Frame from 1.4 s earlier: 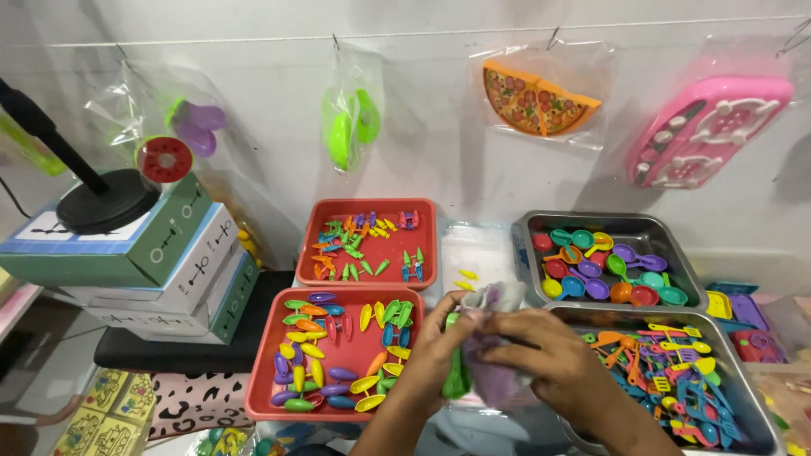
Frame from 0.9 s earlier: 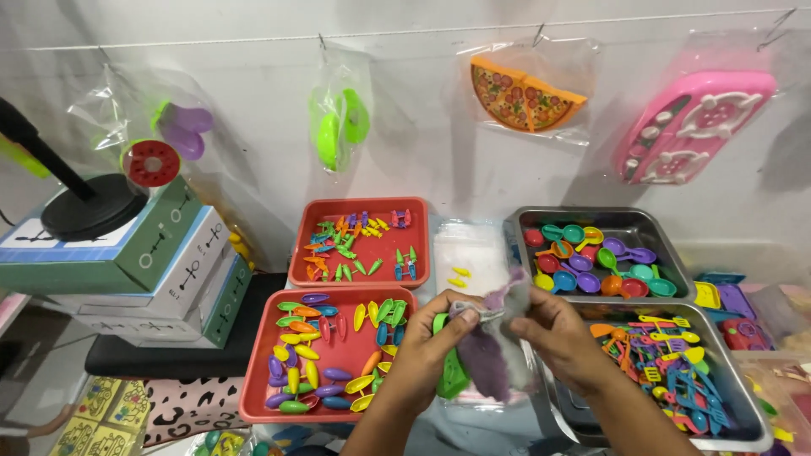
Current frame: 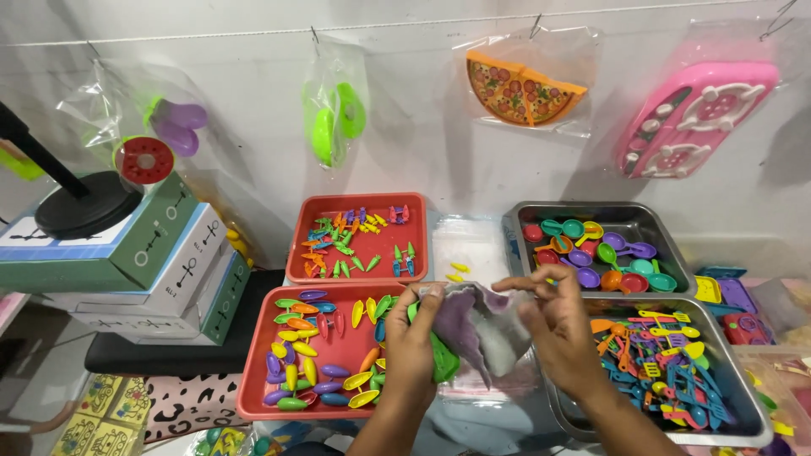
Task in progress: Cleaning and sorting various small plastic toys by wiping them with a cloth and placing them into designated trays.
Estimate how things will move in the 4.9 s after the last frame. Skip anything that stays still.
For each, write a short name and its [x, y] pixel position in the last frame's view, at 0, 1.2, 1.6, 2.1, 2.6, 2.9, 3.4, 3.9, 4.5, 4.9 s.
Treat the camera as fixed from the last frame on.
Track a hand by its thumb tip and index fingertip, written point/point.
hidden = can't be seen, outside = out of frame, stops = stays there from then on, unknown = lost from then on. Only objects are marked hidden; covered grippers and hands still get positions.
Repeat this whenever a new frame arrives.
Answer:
green toy stove: [437, 351] [406, 311] [449, 336] [433, 337] [436, 332] [452, 316] [448, 320] [464, 313] [460, 320] [467, 319]
purple and grey cloth: [482, 329] [491, 323] [501, 332] [533, 278] [464, 334] [477, 322] [524, 305] [473, 368] [510, 357] [492, 346]
left hand: [435, 293]/[448, 292] [428, 294]/[432, 294] [479, 339]/[479, 334] [426, 285]/[440, 276] [421, 292]/[449, 264] [451, 307]/[447, 265] [419, 286]/[451, 265] [432, 288]/[467, 268] [434, 287]/[470, 266] [450, 297]/[477, 273]
right hand: [513, 313]/[531, 282] [516, 324]/[519, 312] [544, 311]/[530, 260] [557, 298]/[554, 282] [480, 375]/[453, 337] [485, 366]/[470, 320] [518, 314]/[537, 277] [468, 379]/[473, 366] [487, 356]/[476, 319] [482, 356]/[469, 319]

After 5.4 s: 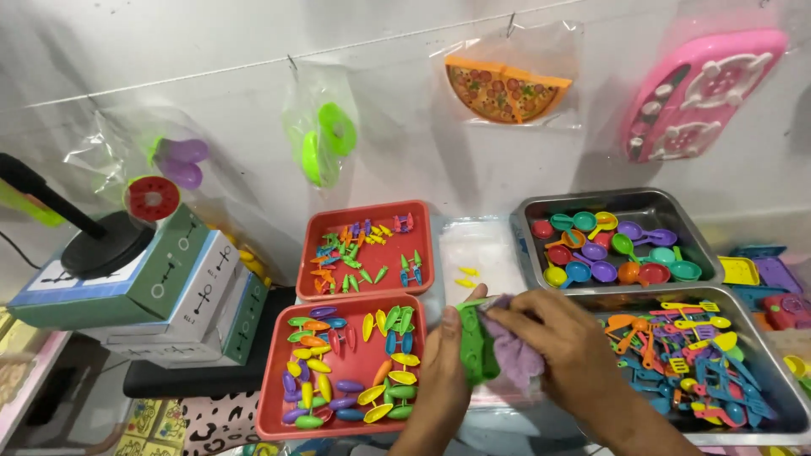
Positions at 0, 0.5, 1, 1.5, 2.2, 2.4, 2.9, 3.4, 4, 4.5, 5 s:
green toy stove: [475, 342] [462, 332] [461, 333] [469, 335] [449, 323] [448, 325] [455, 326] [456, 328] [469, 324] [468, 331] [472, 333]
purple and grey cloth: [514, 347] [515, 345] [496, 374] [499, 364] [501, 382] [494, 389] [498, 406] [520, 366] [491, 397] [530, 367] [508, 372]
left hand: [451, 309]/[487, 293] [429, 301]/[468, 284] [431, 300]/[472, 285] [437, 303]/[483, 287] [404, 293]/[456, 270] [405, 295]/[455, 273] [411, 303]/[459, 271] [418, 307]/[464, 271] [438, 303]/[484, 285] [438, 300]/[480, 279] [456, 312]/[490, 284]
right hand: [507, 345]/[484, 315] [508, 348]/[489, 314] [496, 364]/[474, 341] [492, 359]/[477, 330] [487, 383]/[470, 354] [489, 400]/[456, 366] [481, 393]/[461, 361] [496, 375]/[470, 352] [475, 376]/[460, 351] [499, 351]/[491, 319] [495, 366]/[478, 329]

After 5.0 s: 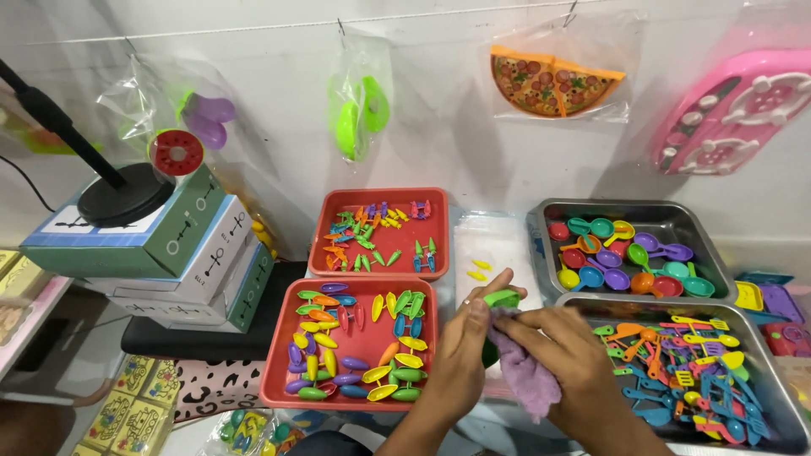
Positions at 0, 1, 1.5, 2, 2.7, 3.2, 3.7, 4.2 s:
purple and grey cloth: [525, 367] [539, 336] [523, 360] [511, 384] [556, 366] [501, 389] [539, 364] [518, 368]
left hand: [480, 301]/[513, 278] [471, 299]/[498, 281] [457, 292]/[493, 273] [449, 291]/[493, 275] [459, 296]/[499, 280] [460, 298]/[499, 286] [466, 299]/[507, 286] [474, 306]/[509, 287]
right hand: [511, 360]/[498, 321] [542, 350]/[510, 309] [522, 365]/[489, 326] [500, 383]/[481, 344] [522, 345]/[513, 317] [493, 378]/[480, 351] [515, 356]/[501, 332] [502, 373]/[498, 326]

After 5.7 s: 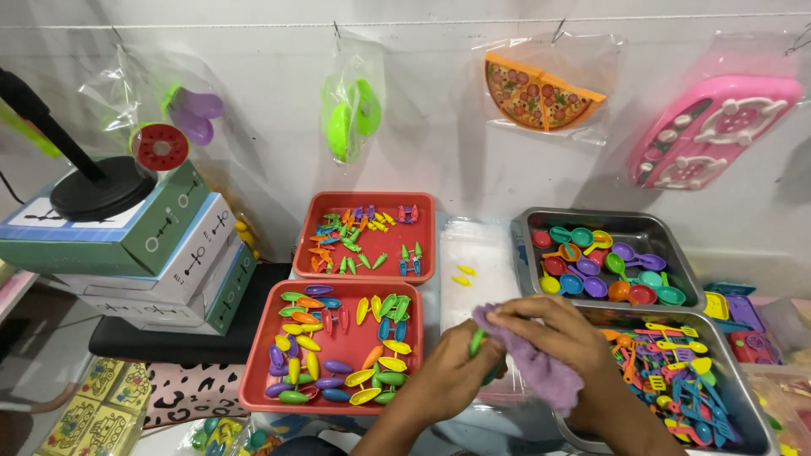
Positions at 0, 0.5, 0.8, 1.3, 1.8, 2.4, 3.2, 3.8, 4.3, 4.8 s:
green toy stove: [483, 350] [447, 303] [434, 305] [440, 303] [456, 308] [471, 336] [478, 334] [472, 327] [464, 320] [477, 321]
purple and grey cloth: [537, 364] [474, 387] [481, 378] [462, 384] [481, 372] [503, 355] [521, 339] [517, 339] [500, 355] [500, 359]
left hand: [501, 339]/[502, 352] [408, 286]/[452, 254] [385, 285]/[436, 249] [400, 287]/[452, 257] [412, 294]/[465, 268] [455, 304]/[489, 305] [461, 300]/[500, 285] [447, 296]/[488, 275] [436, 294]/[477, 269] [466, 307]/[499, 280]
right hand: [512, 364]/[489, 318] [471, 401]/[446, 362] [474, 389]/[454, 350] [464, 405]/[441, 350] [478, 376]/[469, 335] [490, 364]/[488, 325] [522, 367]/[497, 311] [523, 377]/[492, 315] [503, 388]/[480, 331] [489, 370]/[489, 327]

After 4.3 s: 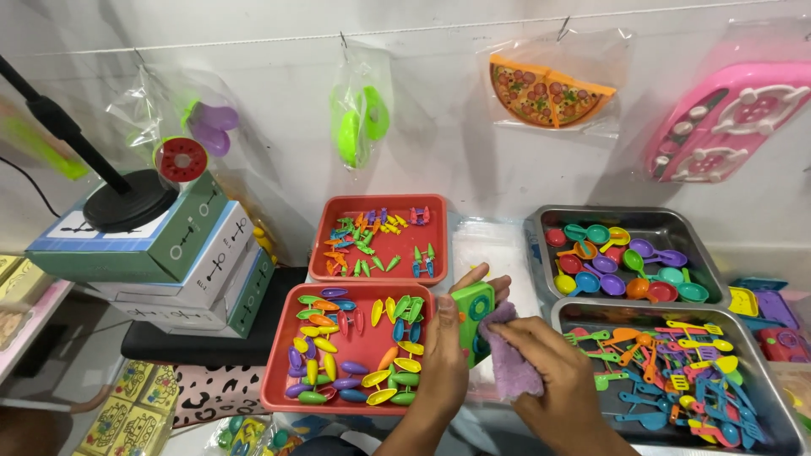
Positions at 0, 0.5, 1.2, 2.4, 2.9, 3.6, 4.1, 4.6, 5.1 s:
green toy stove: [473, 320] [486, 321] [480, 328] [444, 317] [449, 321] [460, 319] [489, 336] [459, 307] [442, 317]
purple and grey cloth: [511, 356] [510, 359] [526, 350] [524, 370] [510, 379] [501, 381] [520, 342] [487, 371] [488, 371]
left hand: [444, 296]/[486, 270] [474, 308]/[508, 281] [453, 303]/[495, 272] [399, 292]/[443, 255] [402, 295]/[452, 261] [425, 302]/[472, 269] [462, 328]/[506, 292] [431, 297]/[467, 266] [393, 291]/[440, 262]
right hand: [515, 389]/[490, 332] [500, 370]/[498, 327] [513, 351]/[509, 318] [511, 366]/[506, 338] [493, 376]/[485, 353] [483, 385]/[472, 353] [502, 364]/[502, 311] [475, 389]/[463, 352] [480, 388]/[466, 354]

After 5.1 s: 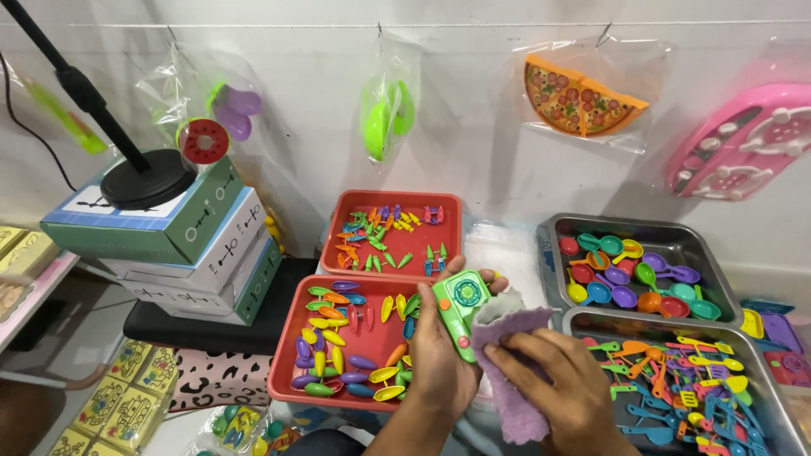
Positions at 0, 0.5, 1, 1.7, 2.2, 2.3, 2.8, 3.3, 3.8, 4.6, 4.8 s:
green toy stove: [465, 313] [505, 335] [516, 367] [477, 320] [462, 307] [468, 307] [487, 297] [479, 298] [476, 289] [487, 293] [493, 335]
purple and grey cloth: [511, 370] [547, 344] [556, 354] [528, 361] [491, 386] [497, 387] [508, 380] [494, 373] [496, 350] [505, 357] [515, 346]
left hand: [417, 283]/[465, 258] [468, 298]/[498, 314] [500, 305]/[527, 291] [442, 279]/[484, 263] [414, 285]/[447, 260] [426, 289]/[456, 262] [463, 298]/[500, 266] [438, 289]/[496, 267] [445, 287]/[491, 264] [455, 292]/[492, 262] [472, 298]/[507, 268]
right hand: [501, 386]/[489, 351] [533, 357]/[526, 308] [531, 376]/[517, 319] [515, 368]/[508, 332] [481, 395]/[473, 362] [488, 391]/[479, 358] [497, 397]/[495, 346] [494, 401]/[479, 341] [484, 372]/[475, 315] [495, 381]/[481, 326] [502, 367]/[498, 311]

